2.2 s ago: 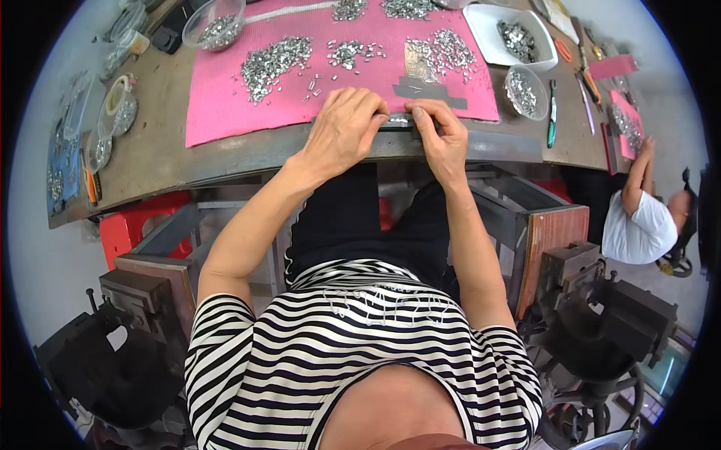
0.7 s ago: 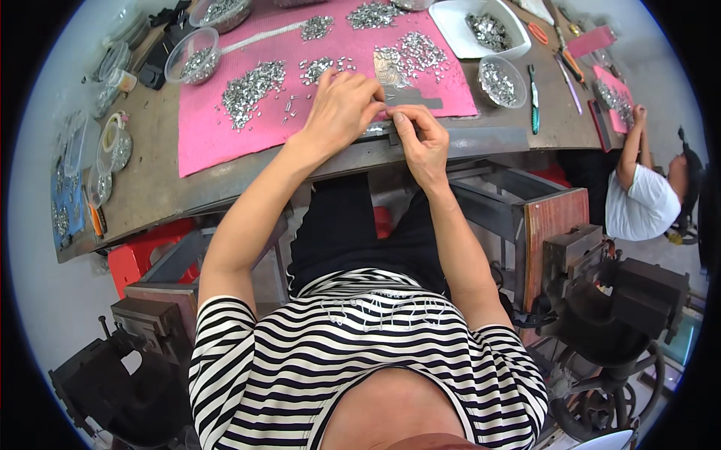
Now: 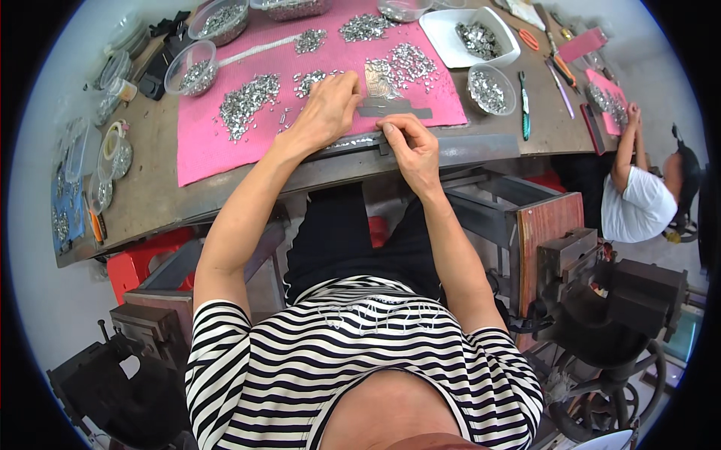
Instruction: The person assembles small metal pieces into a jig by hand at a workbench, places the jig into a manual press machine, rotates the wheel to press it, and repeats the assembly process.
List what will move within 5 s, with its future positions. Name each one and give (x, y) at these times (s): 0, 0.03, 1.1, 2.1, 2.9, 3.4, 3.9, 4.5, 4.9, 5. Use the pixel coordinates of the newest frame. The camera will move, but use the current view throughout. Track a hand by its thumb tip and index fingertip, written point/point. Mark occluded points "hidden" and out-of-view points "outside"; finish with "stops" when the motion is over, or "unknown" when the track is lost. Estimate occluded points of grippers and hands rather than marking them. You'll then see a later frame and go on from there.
left hand: (358, 100)/(355, 96) (359, 102)/(357, 98) (377, 112)/(373, 107) (351, 139)/(351, 137) (353, 143)/(352, 137) (354, 151)/(351, 136) (345, 151)/(344, 134) (312, 151)/(314, 138) (305, 151)/(307, 141) (300, 151)/(305, 142)
right hand: (387, 125)/(381, 124) (387, 125)/(381, 124) (394, 102)/(393, 99) (390, 107)/(396, 105) (374, 133)/(374, 129) (371, 134)/(374, 131) (367, 140)/(367, 136) (373, 105)/(382, 102) (385, 96)/(388, 95) (385, 103)/(385, 99)

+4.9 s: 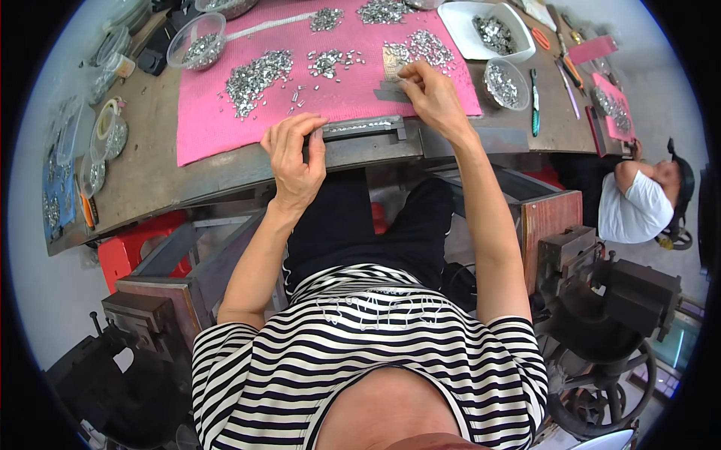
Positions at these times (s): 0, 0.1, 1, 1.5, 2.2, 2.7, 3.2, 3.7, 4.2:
dark metal hinged jig: (356, 129) (357, 130) (344, 131) (342, 132) (336, 132) stops
thin gray metal strip: (390, 81) (385, 87) (345, 125) hidden hidden hidden hidden hidden hidden
left hand: (317, 132)/(321, 121) (312, 131)/(319, 122) (300, 133)/(310, 120) (276, 117)/(274, 106) (290, 112)/(287, 107) (286, 109)/(286, 103) (330, 127)/(327, 123) (335, 129)/(331, 124) (328, 135)/(327, 120)
right hand: (401, 81)/(404, 81) (401, 88)/(401, 84) (379, 121)/(377, 115) (385, 129)/(384, 124) (308, 106)/(309, 101) (323, 97)/(326, 92) (347, 92)/(352, 87) (358, 116)/(361, 109) (350, 124)/(350, 118)

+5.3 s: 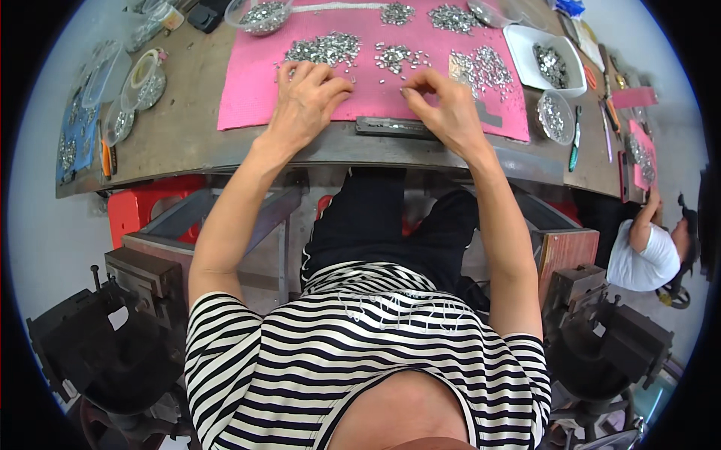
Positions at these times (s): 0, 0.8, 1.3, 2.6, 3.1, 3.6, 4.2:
left hand: (345, 94)/(347, 88) (401, 122)/(398, 117) (405, 125)/(402, 119) (345, 34)/(341, 32) (321, 34)/(336, 25) (320, 36)/(324, 30) (352, 81)/(353, 73)
right hand: (406, 92)/(409, 86) (415, 128)/(418, 122) (418, 130)/(417, 122) (410, 95)/(408, 90) (410, 96)/(409, 92) (426, 97)/(426, 92) (421, 128)/(423, 121)

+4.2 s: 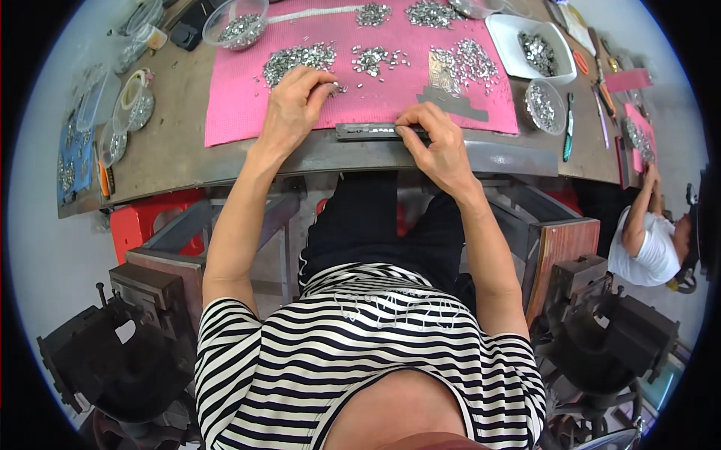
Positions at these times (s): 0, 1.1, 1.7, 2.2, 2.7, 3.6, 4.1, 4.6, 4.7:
dark metal hinged jig: (381, 133) (381, 133) (381, 133) (381, 133) (411, 133) (432, 143) (588, 289) (581, 285) (585, 293)
left hand: (330, 88)/(331, 79) (312, 108)/(309, 101) (311, 102)/(307, 96) (382, 121)/(381, 115) (398, 127)/(398, 121) (368, 134)/(374, 113) (587, 247)/(596, 243) (591, 271)/(597, 266) (585, 277)/(592, 267)
right hand: (403, 129)/(404, 122) (373, 94)/(377, 88) (406, 127)/(408, 123) (429, 122)/(429, 111) (428, 123)/(427, 114) (459, 173)/(474, 142) (557, 306)/(569, 313) (568, 357)/(573, 367) (545, 442)/outside

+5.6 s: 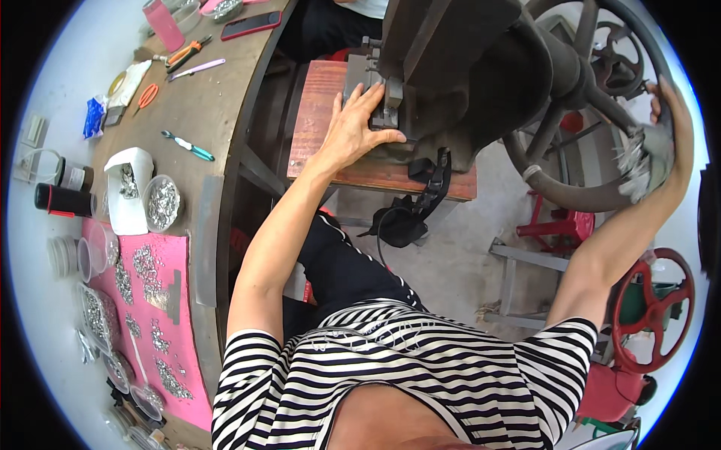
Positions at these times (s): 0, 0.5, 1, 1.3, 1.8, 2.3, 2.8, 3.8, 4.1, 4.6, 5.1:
dark metal hinged jig: (389, 107) (390, 112) (393, 100) (378, 111) (397, 123) (184, 333) (176, 380) (179, 393) (179, 388) (171, 387) (171, 387)
black spoked press handwheel: (588, 96) (588, 99) (601, 101) (596, 96) (602, 91) (567, 141) stops
left hand: (404, 142)/(382, 87) (402, 143)/(380, 90) (365, 106)/(358, 79) (375, 90)/(380, 63) (381, 134)/(379, 114) (222, 289)/(204, 288) (203, 338)/(189, 336) (211, 356)/(192, 362) (213, 345)/(191, 350) (206, 335)/(177, 340) (188, 283)/(174, 269)
right hand: (663, 84)/(652, 88) (657, 92)/(651, 96) (648, 111)/(660, 106) unknown

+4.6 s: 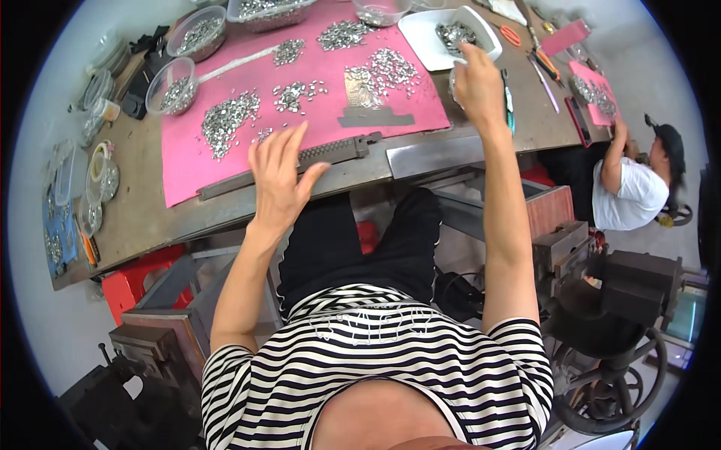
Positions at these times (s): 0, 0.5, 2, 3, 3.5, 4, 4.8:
dark metal hinged jig: (330, 153) (330, 153) (330, 153) (330, 153) (330, 153) (330, 153) (316, 157)
left hand: (326, 162)/(308, 124) (383, 127)/(386, 104) (325, 125)/(321, 120) (337, 146)/(334, 143) (327, 147)/(330, 139) (301, 144)/(300, 136) (257, 144)/(237, 123)
right hand: (452, 62)/(453, 45) (414, 122)/(404, 106) (352, 144)/(354, 139) (398, 100)/(400, 96) (396, 100)/(389, 96) (367, 123)/(371, 117) (341, 145)/(342, 136)

